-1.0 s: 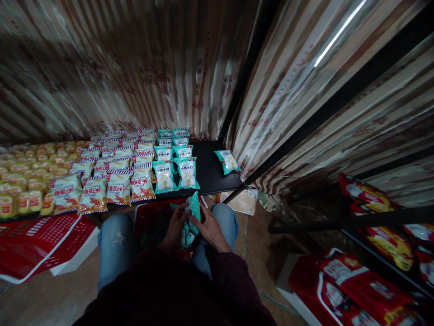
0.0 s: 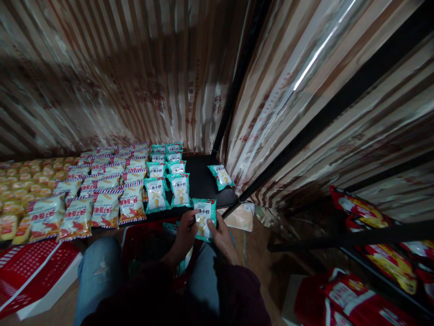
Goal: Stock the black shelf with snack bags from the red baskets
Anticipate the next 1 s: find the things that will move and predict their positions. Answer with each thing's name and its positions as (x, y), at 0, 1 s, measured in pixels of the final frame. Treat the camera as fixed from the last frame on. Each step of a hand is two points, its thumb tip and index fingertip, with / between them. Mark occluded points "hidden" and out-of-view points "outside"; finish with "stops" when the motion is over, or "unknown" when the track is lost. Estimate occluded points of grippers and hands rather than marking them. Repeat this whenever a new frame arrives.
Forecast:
teal and white snack bag: (204, 219) (205, 184)
left hand: (200, 224)/(198, 212) (205, 194)/(202, 182)
right hand: (209, 219)/(208, 208) (210, 184)/(209, 180)

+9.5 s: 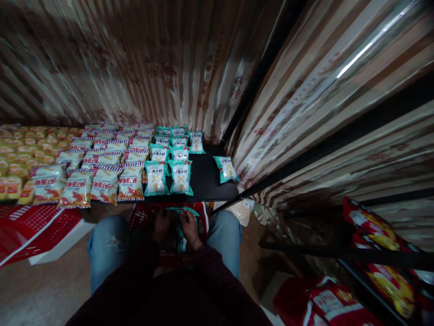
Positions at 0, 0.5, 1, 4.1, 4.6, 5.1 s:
right hand: (182, 215)/(181, 213) (182, 214)/(182, 209) (187, 212)/(183, 212) (189, 216)/(187, 216) (189, 218)/(185, 222) (192, 217)/(193, 212)

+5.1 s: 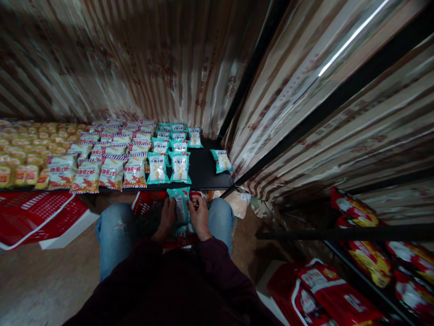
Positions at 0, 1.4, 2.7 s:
teal and white snack bag: (180, 206) (196, 204) (204, 175)
left hand: (174, 196)/(177, 199) (184, 199)/(182, 194) (196, 177)/(194, 171)
right hand: (190, 201)/(191, 198) (197, 197)/(194, 191) (212, 171)/(208, 174)

